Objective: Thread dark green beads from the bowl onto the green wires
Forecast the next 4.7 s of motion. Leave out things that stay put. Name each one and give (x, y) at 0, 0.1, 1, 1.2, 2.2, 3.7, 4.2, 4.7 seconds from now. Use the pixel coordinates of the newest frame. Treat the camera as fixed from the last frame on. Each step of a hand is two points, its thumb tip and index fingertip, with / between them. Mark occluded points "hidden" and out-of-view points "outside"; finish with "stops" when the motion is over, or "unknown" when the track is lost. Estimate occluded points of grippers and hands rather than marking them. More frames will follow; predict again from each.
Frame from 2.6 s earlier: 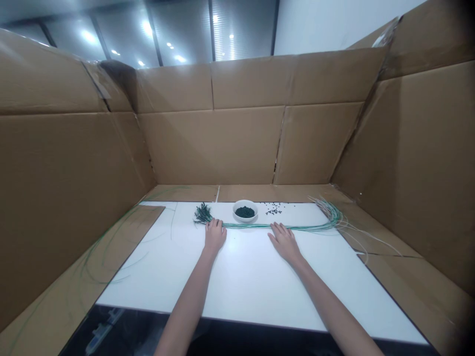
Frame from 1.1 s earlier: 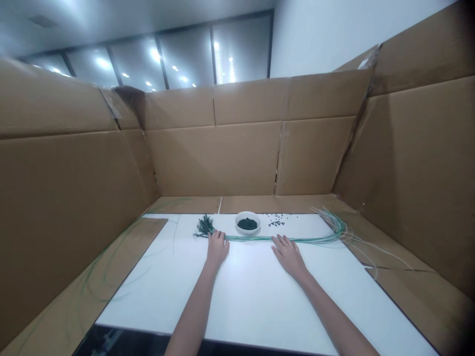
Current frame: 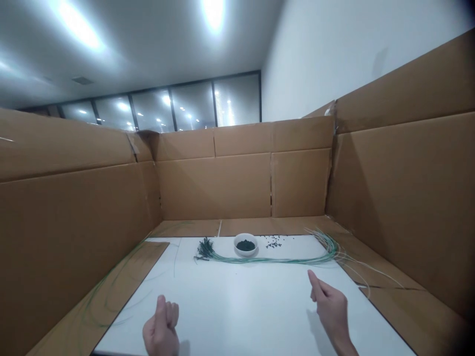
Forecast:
left hand: (165, 295)/(160, 330) (164, 295)/(162, 329) (172, 288)/(170, 316) (175, 285)/(175, 312) (225, 301)/(219, 318) unknown
right hand: (309, 273)/(318, 302) (315, 279)/(323, 307) (301, 281)/(309, 307) (302, 279)/(305, 298) (272, 303)/(281, 319) unknown

